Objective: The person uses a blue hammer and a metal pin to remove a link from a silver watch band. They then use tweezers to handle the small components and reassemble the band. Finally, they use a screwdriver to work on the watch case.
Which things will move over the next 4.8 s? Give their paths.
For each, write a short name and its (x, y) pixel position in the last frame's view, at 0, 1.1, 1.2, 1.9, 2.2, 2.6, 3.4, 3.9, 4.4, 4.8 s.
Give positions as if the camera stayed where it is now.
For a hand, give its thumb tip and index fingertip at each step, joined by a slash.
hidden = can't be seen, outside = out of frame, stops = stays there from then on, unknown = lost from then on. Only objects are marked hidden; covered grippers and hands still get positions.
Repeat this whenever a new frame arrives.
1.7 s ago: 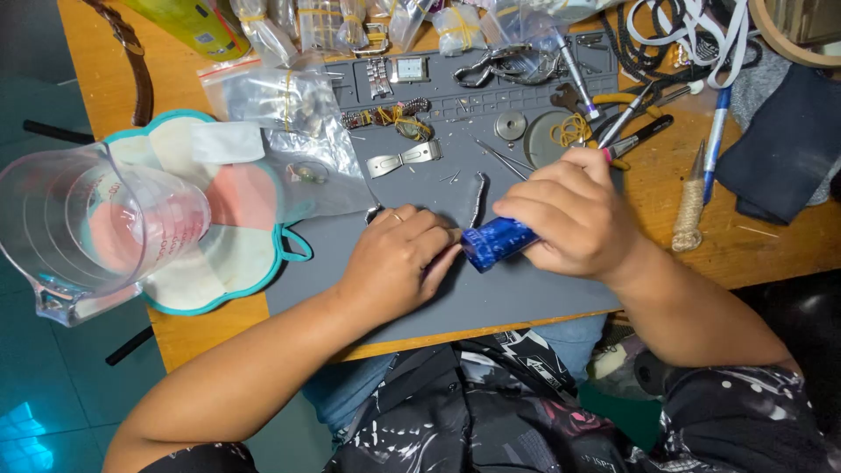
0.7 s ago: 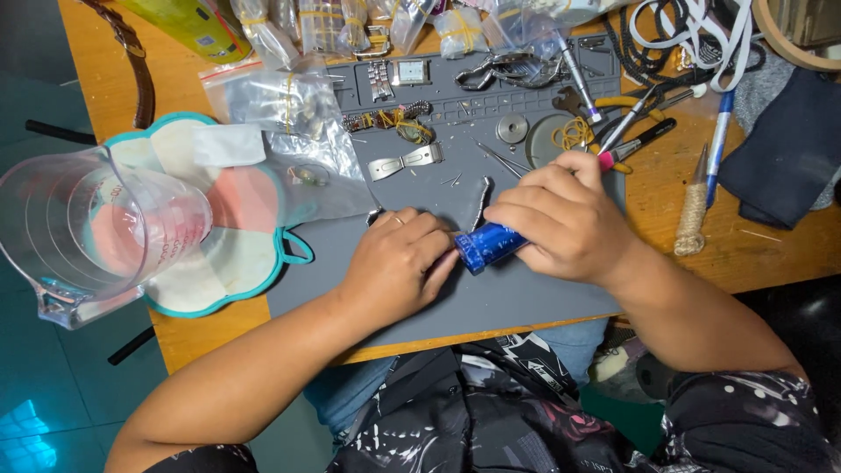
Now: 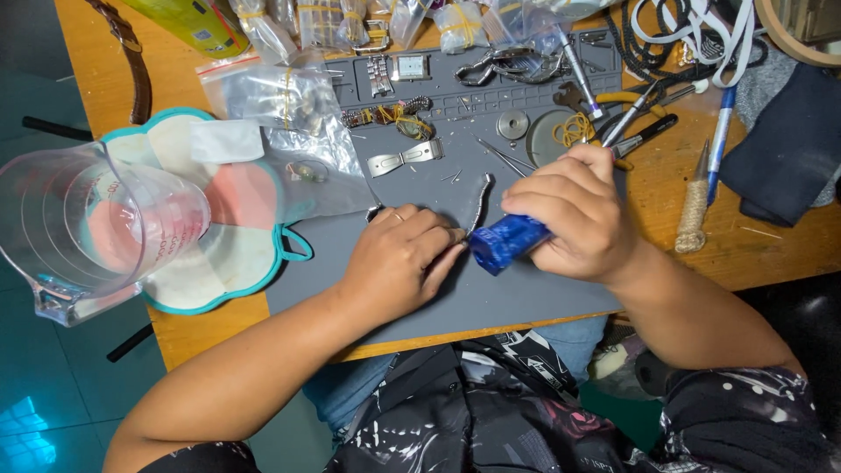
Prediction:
blue plastic hammer block: (514, 239) (551, 231) (551, 232) (500, 244) stops
silver wristwatch: (457, 235) (432, 234) (434, 236) (432, 265) (435, 268) (436, 271) (431, 267) (433, 269) (433, 262) (436, 257)
silver watch band section: (485, 196) (449, 208) (453, 212) hidden hidden hidden hidden hidden (448, 216) (451, 213)
metal pin punch: (459, 234) (416, 194) (419, 197) hidden hidden hidden (452, 249) hidden hidden hidden
left hand: (463, 245)/(453, 246) (434, 213)/(426, 228) (437, 216)/(429, 230) (465, 267)/(447, 282) (463, 282)/(445, 276) (460, 279)/(438, 286) (453, 273)/(432, 277) (455, 268)/(431, 278) (452, 261)/(431, 269) (451, 256)/(436, 254)
right hand: (518, 211)/(500, 207) (543, 258)/(547, 212) (545, 259)/(549, 214) (454, 255)/(462, 252) (456, 254)/(466, 257) (458, 252)/(462, 256) (448, 258)/(458, 249) (443, 248)/(456, 263) (439, 239)/(448, 250) (450, 238)/(459, 246)

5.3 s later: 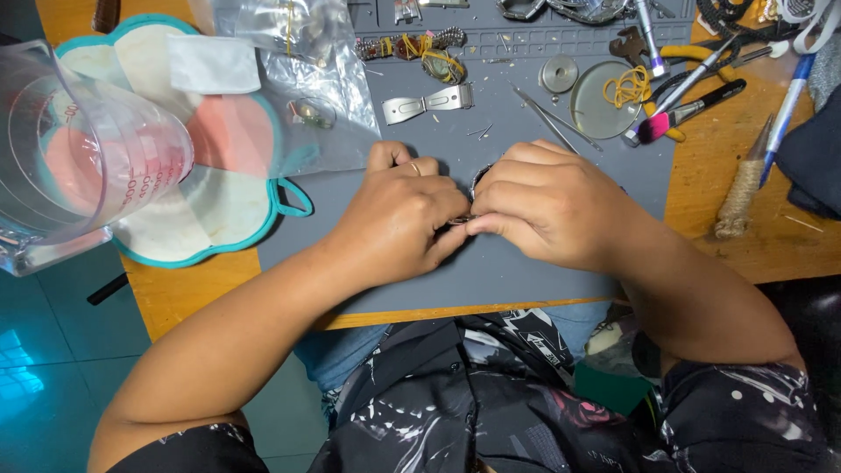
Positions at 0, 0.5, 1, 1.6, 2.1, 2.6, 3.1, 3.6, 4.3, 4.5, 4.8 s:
silver wristwatch: (459, 221) (458, 223) (466, 217) (467, 215) (472, 214) (472, 215) (475, 218) (472, 207) (443, 201) (444, 206) (439, 196)
metal tweezers: (555, 121) (555, 121) (555, 121) (555, 121) (555, 121) (555, 121) (555, 121) (555, 121) (567, 90) (621, 62) (573, 131)
left hand: (479, 218)/(440, 227) (485, 221)/(440, 230) (478, 215)/(445, 224) (478, 219)/(456, 215) (481, 219)/(455, 215) (481, 220)/(455, 216) (485, 223)/(458, 218) (484, 217)/(460, 211) (444, 162)/(449, 186) (455, 166)/(462, 192) (448, 151)/(460, 181)
right hand: (470, 222)/(480, 216) (462, 221)/(479, 213) (470, 215)/(495, 209) (514, 161)/(520, 171) (534, 120)/(534, 126) (536, 119)/(534, 129) (528, 126)/(534, 124) (585, 98)/(593, 96) (559, 116)/(578, 118) (604, 85)/(608, 79) (536, 165)/(538, 121)

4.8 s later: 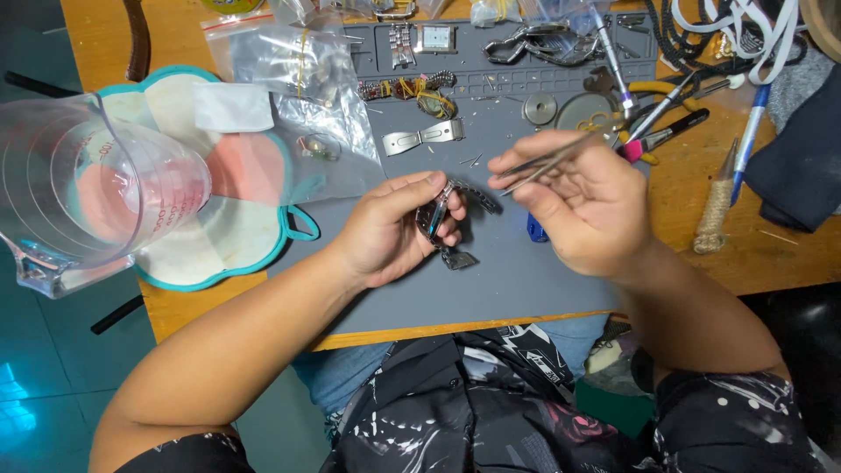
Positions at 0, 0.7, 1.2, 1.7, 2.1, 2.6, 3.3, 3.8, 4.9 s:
silver watch band section: (477, 196) (456, 185) (458, 186) (461, 187) (460, 186) (462, 184) stops
metal tweezers: (548, 162) (517, 235) (516, 242) (516, 242) (518, 235) (523, 234) (528, 226) (525, 236) (525, 218)
right hand: (519, 191)/(519, 153) (477, 222)/(486, 216) (477, 231)/(485, 221) (484, 232)/(483, 224) (491, 237)/(488, 223) (491, 229)/(492, 223) (500, 222)/(497, 219) (496, 234)/(491, 225) (490, 206)/(492, 206)

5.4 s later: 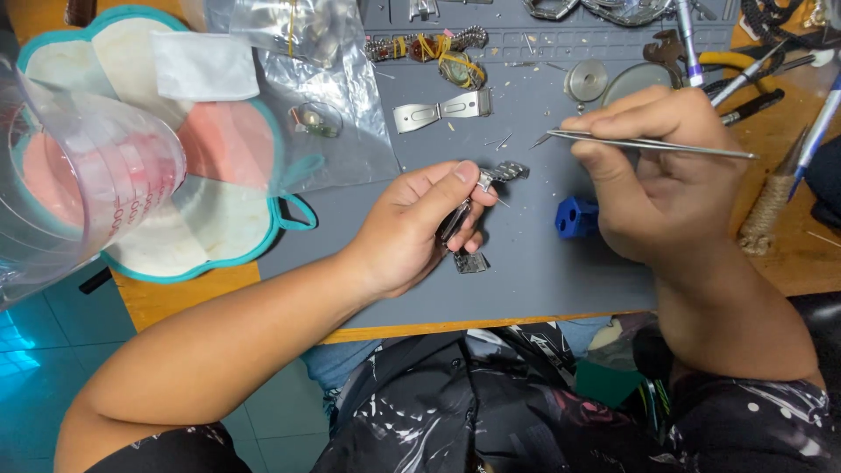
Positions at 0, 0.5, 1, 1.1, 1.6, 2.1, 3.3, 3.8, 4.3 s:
silver wristwatch: (456, 219) (454, 219) (458, 225) (456, 225) (458, 230) (451, 226) (473, 253) (473, 247) (474, 255)
silver watch band section: (506, 172) (505, 168) (504, 171) (504, 171) (504, 177) (496, 175) (502, 201) (503, 203) (514, 221)
metal tweezers: (649, 145) (616, 202) (564, 237) (562, 236) (549, 241) (596, 217) (599, 168) (605, 140) (703, 130)
thin watch link pin: (502, 202) (501, 197) (499, 200) (498, 200) (498, 208) hidden hidden (539, 130) (539, 130)
left hand: (468, 168)/(493, 201) (465, 165)/(490, 197) (472, 173)/(493, 208) (474, 173)/(494, 208) (477, 180)/(493, 216) (471, 173)/(485, 214) (500, 224)/(493, 258) (506, 230)/(493, 261) (514, 250)/(475, 272)
right hand: (582, 136)/(593, 133) (558, 190)/(563, 183) (509, 200)/(508, 204) (509, 197)/(502, 204) (522, 218)/(512, 214) (540, 188)/(547, 189) (526, 152)/(538, 153) (545, 136)/(554, 111) (657, 100)/(635, 77)

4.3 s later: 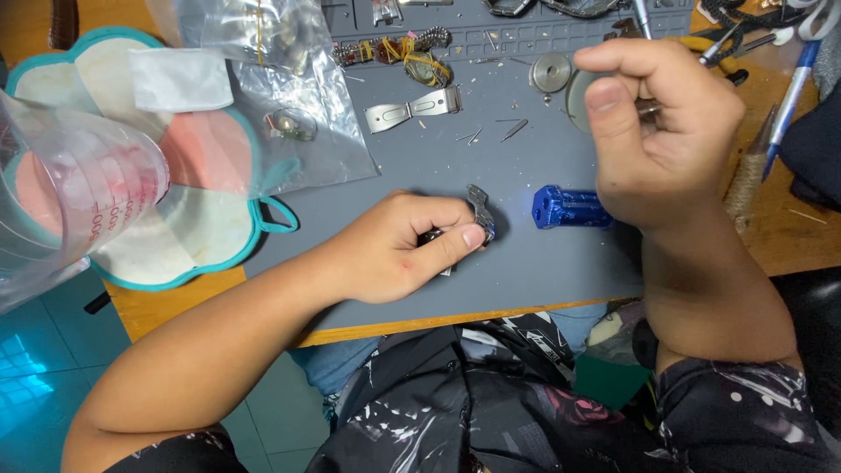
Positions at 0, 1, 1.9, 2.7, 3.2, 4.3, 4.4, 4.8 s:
silver wristwatch: (438, 240) (447, 240) (447, 240) (447, 240) (447, 240) (474, 231) (471, 228) (466, 224)
silver watch band section: (481, 208) (510, 216) stops
metal tweezers: (648, 106) (630, 98) (625, 112) (652, 104) (652, 107) (533, 149) (537, 155) (558, 206)
left hand: (479, 235)/(445, 260) outside outside outside outside (459, 242)/(485, 208) (456, 241)/(481, 204) (454, 240)/(482, 201)
right hand: (600, 81)/(583, 61) (662, 54)/(590, 57) (647, 79)/(581, 74) (641, 77)/(616, 70) (613, 86)/(603, 81) (544, 140)/(534, 137) (543, 142)/(533, 136) (534, 152)/(507, 157)

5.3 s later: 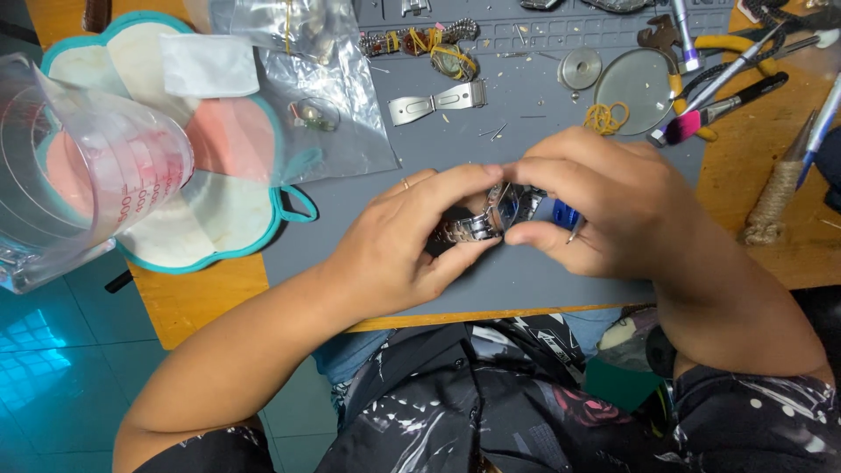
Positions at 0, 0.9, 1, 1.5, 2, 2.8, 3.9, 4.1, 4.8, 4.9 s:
silver wristwatch: (494, 213) (490, 199) (494, 203) (477, 225) (480, 202) (479, 189) (477, 191) stops
metal tweezers: (574, 231) (545, 235) (546, 229) (596, 214) (571, 237) (557, 240) (555, 239) (554, 240) (548, 245) (546, 248)
left hand: (488, 239)/(492, 175) (491, 231)/(501, 174) (499, 247)/(503, 165) (483, 242)/(476, 208) (474, 218)/(453, 215) (473, 213)/(482, 196) (470, 213)/(482, 196) (471, 213)/(482, 196) (494, 212)/(493, 198) (492, 210)/(495, 199)
right hand: (509, 231)/(513, 168) (479, 264)/(511, 195) (485, 229)/(519, 192) (533, 174)/(525, 165) (512, 212)/(507, 202) (507, 215)/(506, 217) (524, 206)/(507, 220) (519, 209)/(507, 220) (541, 201)/(514, 211) (554, 208)/(516, 210)

